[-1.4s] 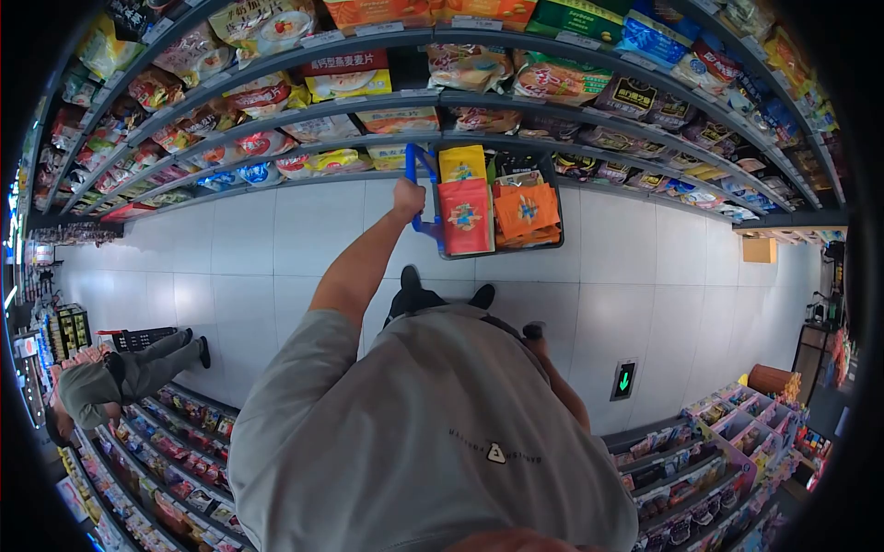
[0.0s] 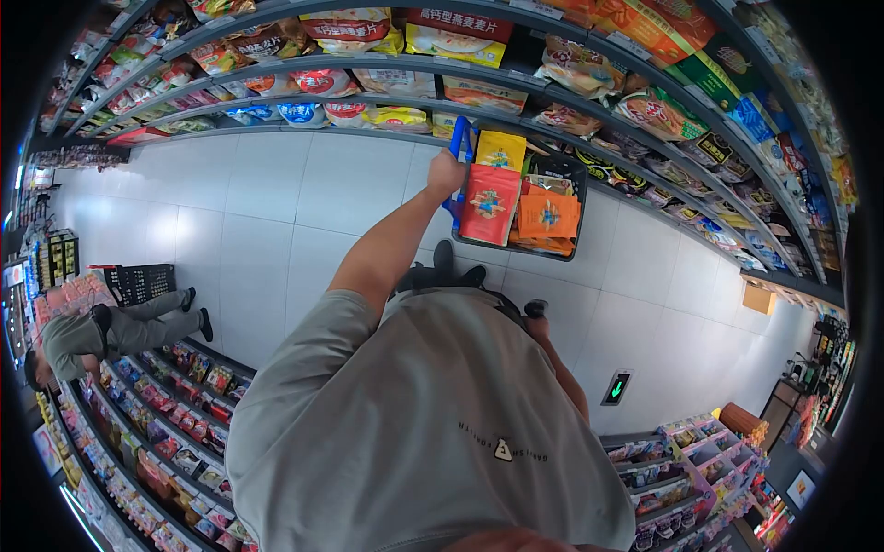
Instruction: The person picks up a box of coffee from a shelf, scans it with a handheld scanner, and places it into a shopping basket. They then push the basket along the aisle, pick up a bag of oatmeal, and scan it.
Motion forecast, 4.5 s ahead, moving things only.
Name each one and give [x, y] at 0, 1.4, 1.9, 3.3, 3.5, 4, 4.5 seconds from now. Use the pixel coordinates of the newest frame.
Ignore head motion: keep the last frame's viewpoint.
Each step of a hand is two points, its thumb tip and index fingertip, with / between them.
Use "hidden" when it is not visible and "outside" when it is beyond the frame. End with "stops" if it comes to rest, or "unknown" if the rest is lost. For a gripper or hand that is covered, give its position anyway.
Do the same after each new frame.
shopping basket with blue handle: [518, 195] [482, 167] [491, 156] [485, 165] [486, 169] [483, 164] [488, 147]
black handheld barcode scanner: [536, 309] [479, 207] [466, 185] [481, 223] [482, 226] [482, 220] [474, 198]
left hand: [458, 162]/[451, 158] [472, 164]/[458, 159] [404, 165]/[400, 158] [408, 126]/[402, 110] [412, 118]/[406, 103] [396, 129]/[395, 108] [420, 174]/[425, 177]
right hand: [522, 317]/[527, 320] [454, 209]/[465, 210] [445, 192]/[467, 183] [455, 221]/[478, 222] [456, 224]/[477, 226] [460, 219]/[484, 216] [447, 197]/[460, 199]

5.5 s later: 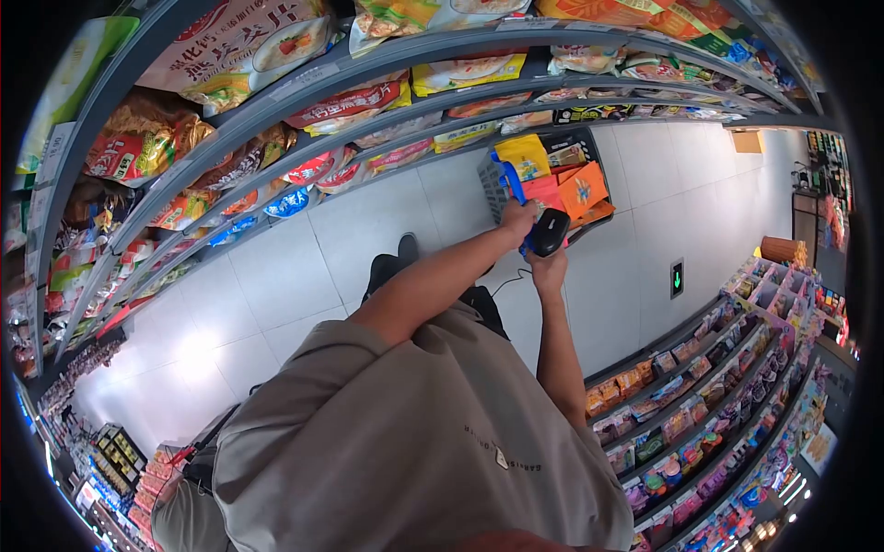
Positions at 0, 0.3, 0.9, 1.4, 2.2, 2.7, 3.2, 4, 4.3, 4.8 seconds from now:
shopping basket with blue handle: [551, 186] [542, 197] [551, 220] [551, 229] [527, 245] [501, 252] [505, 258] [500, 270] [469, 279] [412, 292]
black handheld barcode scanner: [547, 232] [523, 240] [517, 246] [519, 252] [508, 275] [478, 283] [471, 283] [462, 300] [437, 317] [379, 323]
left hand: [537, 201]/[537, 206] [511, 203]/[508, 207] [495, 203]/[484, 208] [494, 204]/[480, 203] [491, 229]/[473, 223] [467, 233]/[451, 226] [456, 236]/[441, 229] [440, 253]/[428, 246] [424, 263]/[410, 253] [378, 268]/[369, 259]
right hand: [530, 247]/[543, 234] [507, 257]/[522, 240] [494, 266]/[508, 250] [496, 274]/[514, 254] [483, 294]/[505, 275] [453, 301]/[472, 283] [446, 303]/[466, 284] [440, 319]/[460, 300] [416, 333]/[435, 314] [361, 338]/[380, 322]

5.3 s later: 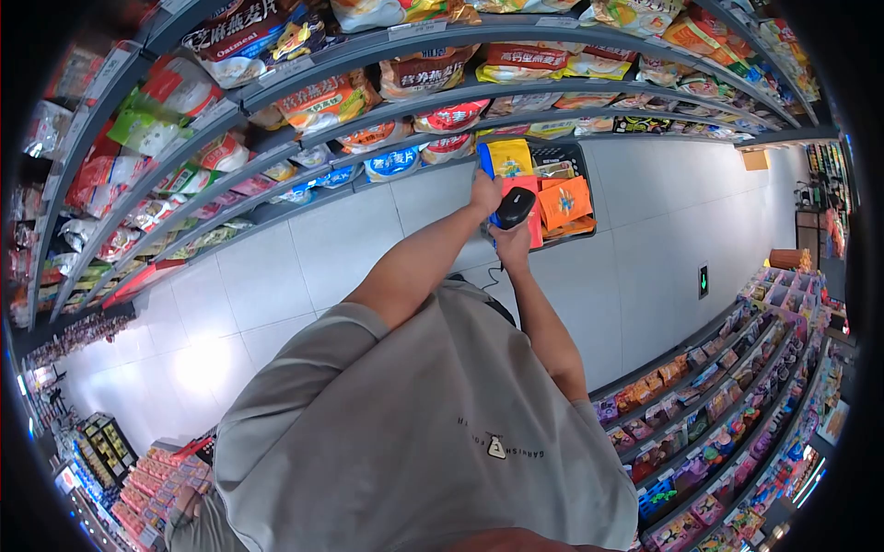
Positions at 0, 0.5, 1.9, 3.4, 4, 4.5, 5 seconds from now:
shopping basket with blue handle: [537, 192] [533, 196] [456, 205] [410, 236] [371, 243] [342, 247] [330, 253]
black handheld barcode scanner: [514, 208] [509, 220] [432, 249] [383, 273] [351, 280] [319, 285] [301, 290]
left hand: [499, 176]/[487, 174] [487, 189]/[474, 189] [424, 219]/[425, 221] [369, 243]/[371, 248] [348, 248]/[351, 244] [331, 248]/[332, 241] [319, 250]/[320, 241]
right hand: [493, 226]/[509, 211] [491, 239]/[506, 223] [412, 265]/[431, 249] [366, 295]/[384, 275] [331, 296]/[351, 280] [302, 300]/[317, 284] [286, 303]/[300, 289]

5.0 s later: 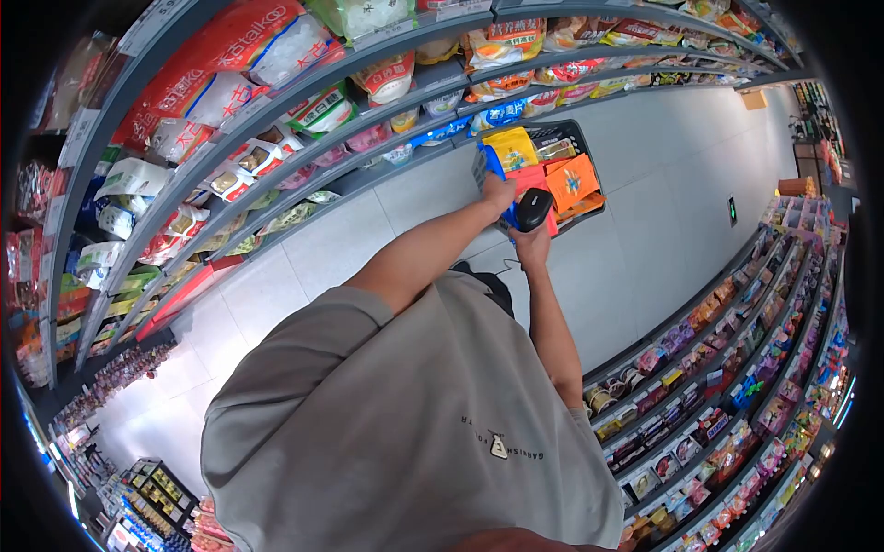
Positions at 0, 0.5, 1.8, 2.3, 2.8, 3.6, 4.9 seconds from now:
shopping basket with blue handle: [543, 175] [540, 182] [485, 212] [442, 226] [409, 242] [393, 264] [326, 301]
black handheld barcode scanner: [532, 210] [520, 222] [472, 249] [430, 265] [397, 278] [385, 296] [315, 329]
left hand: [508, 180]/[500, 174] [498, 195]/[493, 190] [451, 219]/[442, 212] [417, 230]/[405, 222] [389, 240]/[381, 233] [359, 269]/[354, 267] [303, 298]/[298, 287]
right hand: [511, 229]/[526, 211] [507, 242]/[519, 224] [451, 270]/[468, 249] [410, 285]/[425, 262] [380, 296]/[391, 275] [372, 316]/[379, 294] [305, 345]/[314, 328]

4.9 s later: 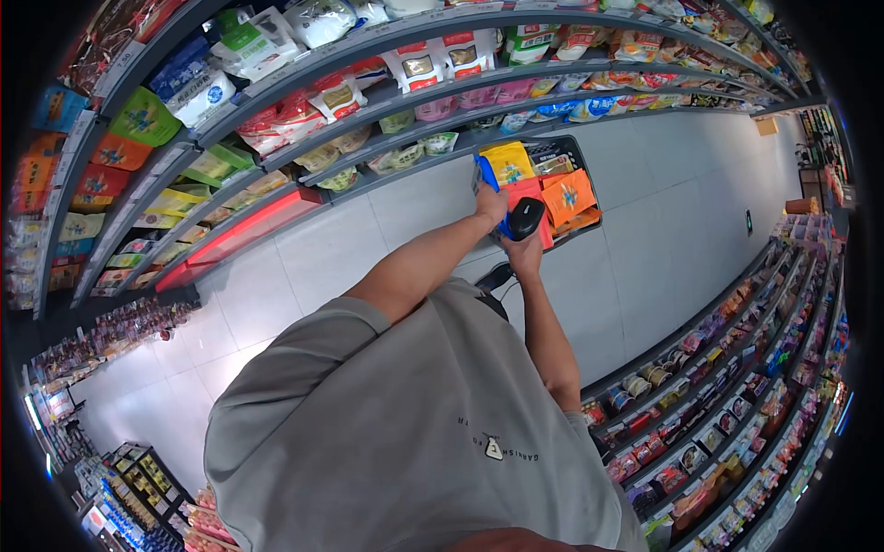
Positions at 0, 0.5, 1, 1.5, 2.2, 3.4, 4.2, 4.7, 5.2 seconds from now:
shopping basket with blue handle: [540, 190] [515, 201] [505, 208] [490, 218] [450, 243] [359, 275] [334, 292] [294, 303] [263, 304]
black handheld barcode scanner: [524, 218] [496, 226] [490, 240] [486, 259] [431, 275] [333, 299] [298, 315] [266, 315] [236, 325]
left hand: [503, 189]/[489, 183] [478, 193]/[466, 189] [465, 211]/[452, 209] [457, 234]/[445, 226] [410, 245]/[403, 241] [319, 267]/[315, 263] [290, 278]/[292, 276] [256, 285]/[257, 281] [231, 293]/[232, 292]
right hand: [504, 238]/[518, 220] [477, 245]/[490, 227] [472, 262]/[486, 241] [472, 281]/[483, 260] [415, 297]/[428, 277] [319, 317]/[332, 302] [290, 335]/[299, 316] [255, 331]/[264, 320] [230, 343]/[237, 329]

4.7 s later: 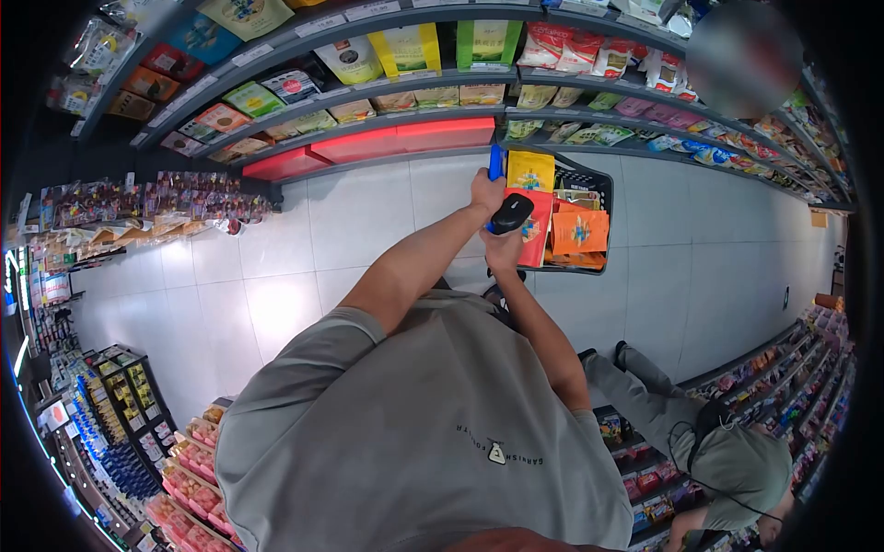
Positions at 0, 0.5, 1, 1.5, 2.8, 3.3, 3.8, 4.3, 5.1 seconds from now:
shopping basket with blue handle: [554, 211] [516, 202] [479, 203] [457, 202] [413, 206] [393, 207] [355, 210] [322, 218] [310, 217]
black handheld barcode scanner: [510, 214] [457, 213] [527, 253] [550, 287] [584, 234] [547, 232] [517, 240] [503, 242] [479, 192]
left hand: [500, 178]/[493, 176] [448, 178]/[444, 177] [401, 187]/[401, 187] [372, 192]/[371, 194] [321, 199]/[312, 205] [306, 202]/[299, 207] [273, 212]/[267, 218] [247, 211]/[242, 213] [237, 218]/[231, 223]
right hand: [483, 228]/[500, 219] [435, 233]/[452, 219] [508, 264]/[516, 262] [533, 300]/[538, 299] [577, 254]/[582, 250] [542, 252]/[549, 245] [507, 252]/[516, 254] [499, 261]/[501, 256] [475, 214]/[481, 209]

